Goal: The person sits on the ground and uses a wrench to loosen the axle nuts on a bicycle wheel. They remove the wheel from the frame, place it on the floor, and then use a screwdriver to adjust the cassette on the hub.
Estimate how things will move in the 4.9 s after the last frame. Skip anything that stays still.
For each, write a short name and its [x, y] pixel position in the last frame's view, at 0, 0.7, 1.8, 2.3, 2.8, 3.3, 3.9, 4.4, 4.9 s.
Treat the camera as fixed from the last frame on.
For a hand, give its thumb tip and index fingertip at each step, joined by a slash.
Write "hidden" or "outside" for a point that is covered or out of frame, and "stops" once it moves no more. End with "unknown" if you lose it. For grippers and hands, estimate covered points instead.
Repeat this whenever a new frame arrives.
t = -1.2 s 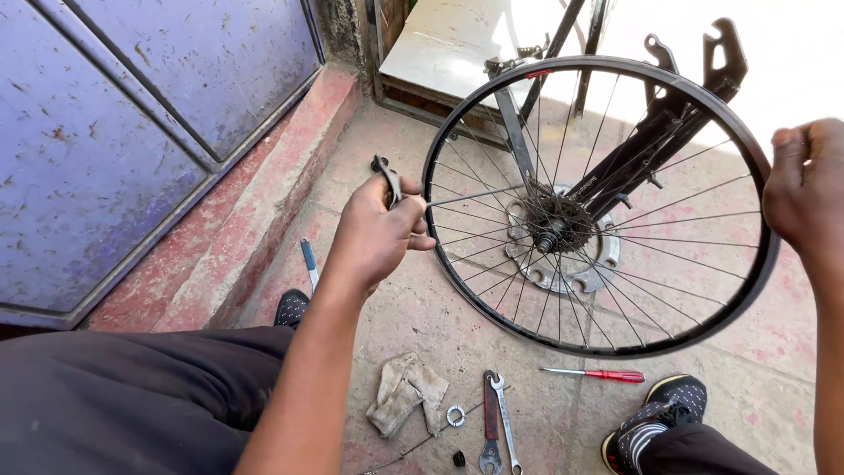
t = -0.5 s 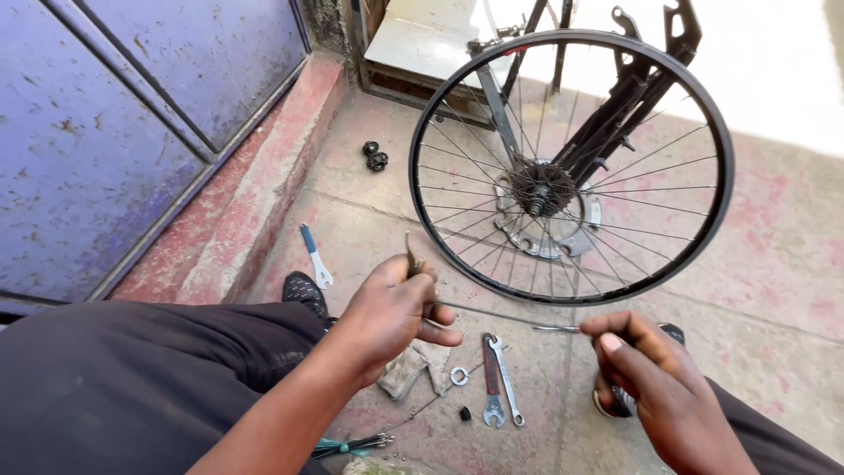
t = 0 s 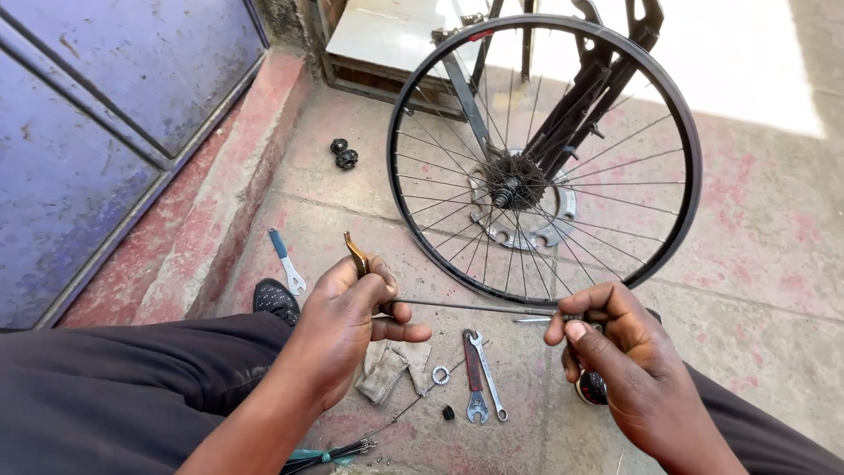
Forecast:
quick-release skewer rod: [462, 306] [457, 305] [424, 348] [426, 352] [417, 350] [416, 353] [422, 349] [420, 356] [414, 355]
black skewer end nut: [575, 321] [573, 327] [564, 332] [523, 346] [513, 340] [515, 342] [522, 333] [525, 345] [517, 344]
left hand: [384, 280]/[391, 284] [390, 284]/[399, 286] [458, 336]/[466, 328] [460, 337]/[466, 330] [462, 334]/[466, 329] [465, 337]/[472, 335] [457, 337]/[470, 333] [465, 341]/[478, 336] [466, 339]/[477, 332]
right hand: [576, 325]/[565, 313] [561, 331]/[549, 317] [555, 327]/[536, 309] [524, 341]/[516, 319] [532, 336]/[513, 313] [531, 335]/[515, 312] [570, 301]/[525, 289] [568, 308]/[519, 285] [560, 305]/[522, 286]

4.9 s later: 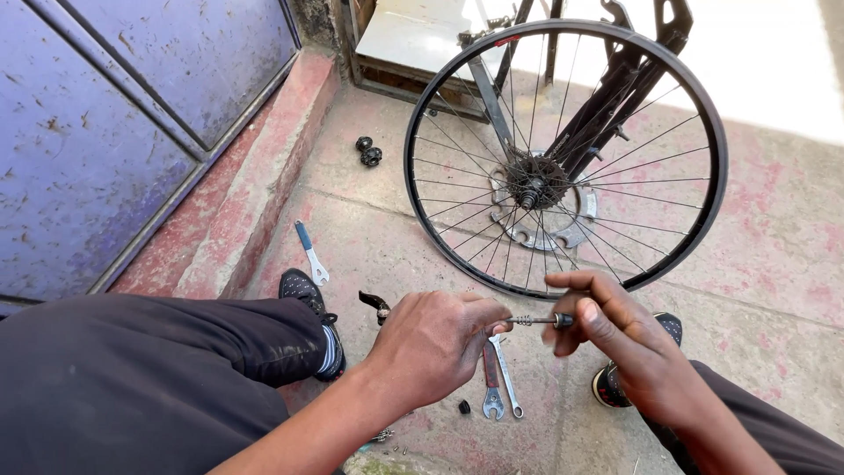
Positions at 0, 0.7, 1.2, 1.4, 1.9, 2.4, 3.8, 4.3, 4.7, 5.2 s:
black bicycle wheel: [563, 161] [563, 161] [563, 161] [563, 161] [553, 167] [545, 154] [560, 153] [554, 154] [562, 158] [562, 158]
quick-release skewer rod: [472, 319] [476, 336] [463, 338] [485, 337] [413, 434] [420, 412] stops
black skewer end nut: [562, 321] [558, 342] [445, 408] [420, 423] [379, 447] [475, 427] hidden hidden hidden hidden
red-handled cone wrench: [491, 377] [491, 377] [491, 377] [491, 377] [491, 377] [488, 375] [442, 263] [414, 228] [453, 193] [495, 217]
silver combination wrench: [505, 376] [505, 376] [505, 376] [505, 376] [505, 376] [502, 373] [465, 298] [434, 251] [557, 230] [620, 194]
left hand: [491, 329]/[501, 324] [491, 347]/[504, 348] [498, 344]/[502, 349] [485, 334]/[480, 296] [457, 289]/[445, 281] [449, 276]/[432, 276] [436, 233]/[435, 239] [401, 198]/[402, 205] [370, 164]/[389, 169] [469, 235]/[467, 241]
right hand: [586, 300]/[546, 281] [561, 308]/[528, 326] [548, 337]/[530, 337] [556, 325]/[535, 327] [485, 434]/[467, 431] [495, 375]/[518, 367] [436, 303]/[436, 295] [426, 260]/[418, 246] [551, 188]/[524, 220] [597, 176]/[576, 181]

